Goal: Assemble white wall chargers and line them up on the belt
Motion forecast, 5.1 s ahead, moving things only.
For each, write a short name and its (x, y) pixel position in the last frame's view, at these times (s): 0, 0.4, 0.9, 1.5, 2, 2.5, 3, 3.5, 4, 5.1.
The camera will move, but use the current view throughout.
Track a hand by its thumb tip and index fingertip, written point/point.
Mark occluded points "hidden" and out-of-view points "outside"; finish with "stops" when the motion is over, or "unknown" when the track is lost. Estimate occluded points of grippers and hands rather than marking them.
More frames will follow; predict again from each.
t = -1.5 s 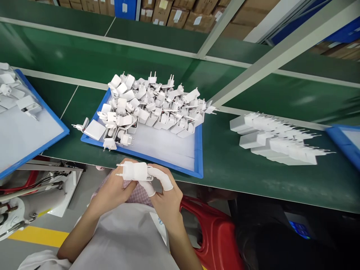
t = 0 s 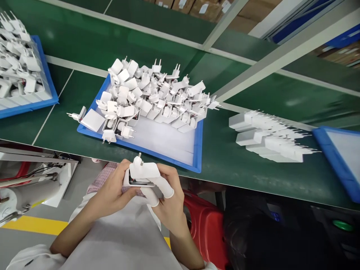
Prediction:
white wall charger: (141, 175) (138, 175) (139, 172) (144, 167) (143, 162) (142, 157) (143, 160) (144, 162) (138, 165) (137, 182)
left hand: (140, 184)/(139, 174) (139, 183)/(137, 175) (136, 179)/(136, 174) (139, 174)/(141, 169) (134, 169)/(138, 163) (142, 166)/(144, 158) (139, 167)/(146, 156) (140, 169)/(144, 159) (139, 174)/(136, 164) (138, 194)/(132, 170)
right hand: (143, 183)/(147, 169) (139, 186)/(136, 169) (140, 180)/(134, 166) (145, 174)/(147, 164) (143, 168)/(145, 156) (147, 161)/(146, 155) (151, 165)/(147, 152) (143, 165)/(145, 158) (145, 163)/(145, 164) (146, 189)/(146, 186)

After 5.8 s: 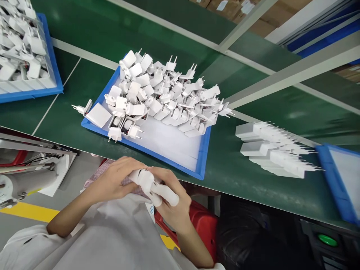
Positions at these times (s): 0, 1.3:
white wall charger: (142, 179) (133, 162)
left hand: (138, 181)/(146, 170) (130, 156)/(136, 155)
right hand: (148, 186)/(149, 171) (142, 158)/(142, 158)

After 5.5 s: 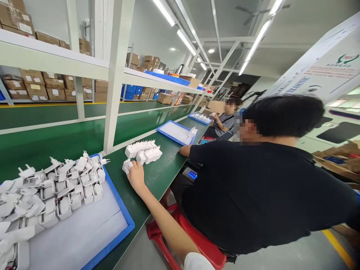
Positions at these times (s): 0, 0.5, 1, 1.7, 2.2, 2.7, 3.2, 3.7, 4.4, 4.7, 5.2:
white wall charger: (128, 167) (136, 159) (134, 163) (135, 166) stops
white wall charger: hidden hidden hidden (104, 200) outside outside outside outside outside outside outside
right hand: (128, 170)/(129, 170) (134, 163)/(135, 161) (125, 173)/(128, 168) (104, 208)/(104, 193) outside outside outside outside outside outside outside

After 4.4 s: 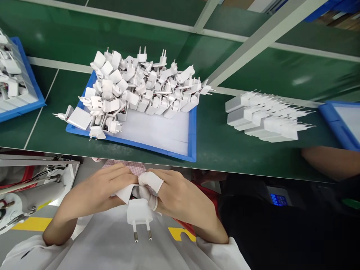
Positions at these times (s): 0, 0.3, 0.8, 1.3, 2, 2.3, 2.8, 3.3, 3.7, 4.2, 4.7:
white wall charger: (132, 199) (131, 194) (130, 170) (135, 172) (129, 162) (129, 161) (131, 158) (133, 161) (133, 159) (125, 159) (121, 156)
left hand: (132, 192)/(139, 188) (130, 186)/(136, 184) (129, 171)/(135, 161) (139, 181)/(142, 168) (131, 170)/(132, 158) (130, 168)/(129, 163) (132, 165)/(130, 160) (135, 169)/(135, 163) (132, 168)/(132, 164) (122, 167)/(121, 164) (122, 160)/(126, 153)
right hand: (145, 182)/(147, 195) (142, 180)/(148, 189) (140, 175)/(146, 160) (144, 179)/(142, 174) (144, 163)/(146, 159) (136, 167)/(135, 155) (138, 166)/(135, 164) (139, 168)/(136, 165) (136, 167)/(129, 156) (125, 165)/(117, 160) (124, 159)/(119, 150)

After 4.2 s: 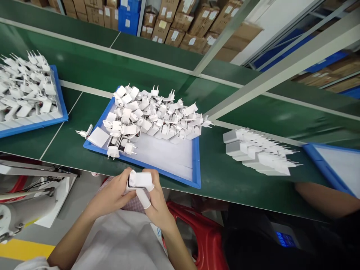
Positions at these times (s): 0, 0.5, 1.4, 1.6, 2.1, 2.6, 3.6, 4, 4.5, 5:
white wall charger: (139, 180) (134, 176) (130, 176) (131, 177) (130, 176) (130, 174) (136, 182) (136, 181) (139, 181) (140, 178)
left hand: (136, 188)/(134, 184) (133, 179)/(137, 172) (131, 182)/(139, 167) (130, 182)/(139, 167) (129, 181)/(135, 168) (128, 170)/(136, 172) (134, 180)/(138, 178) (132, 177)/(141, 175) (135, 179)/(143, 175) (140, 184)/(145, 173)
right hand: (141, 186)/(133, 181) (137, 180)/(134, 171) (138, 178)/(128, 172) (138, 177)/(126, 171) (139, 177)/(126, 172) (137, 177)/(128, 172) (145, 188)/(136, 177) (148, 186)/(134, 177) (152, 189)/(138, 177) (151, 184)/(139, 178)

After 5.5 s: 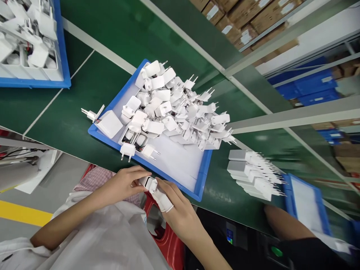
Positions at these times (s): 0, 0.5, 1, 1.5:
left hand: (146, 187)/(153, 176) (146, 187)/(154, 175) (153, 178)/(155, 179) (154, 178)/(154, 179)
right hand: (162, 195)/(150, 184) (163, 193)/(147, 188) (162, 195)/(154, 186) (162, 185)/(155, 176)

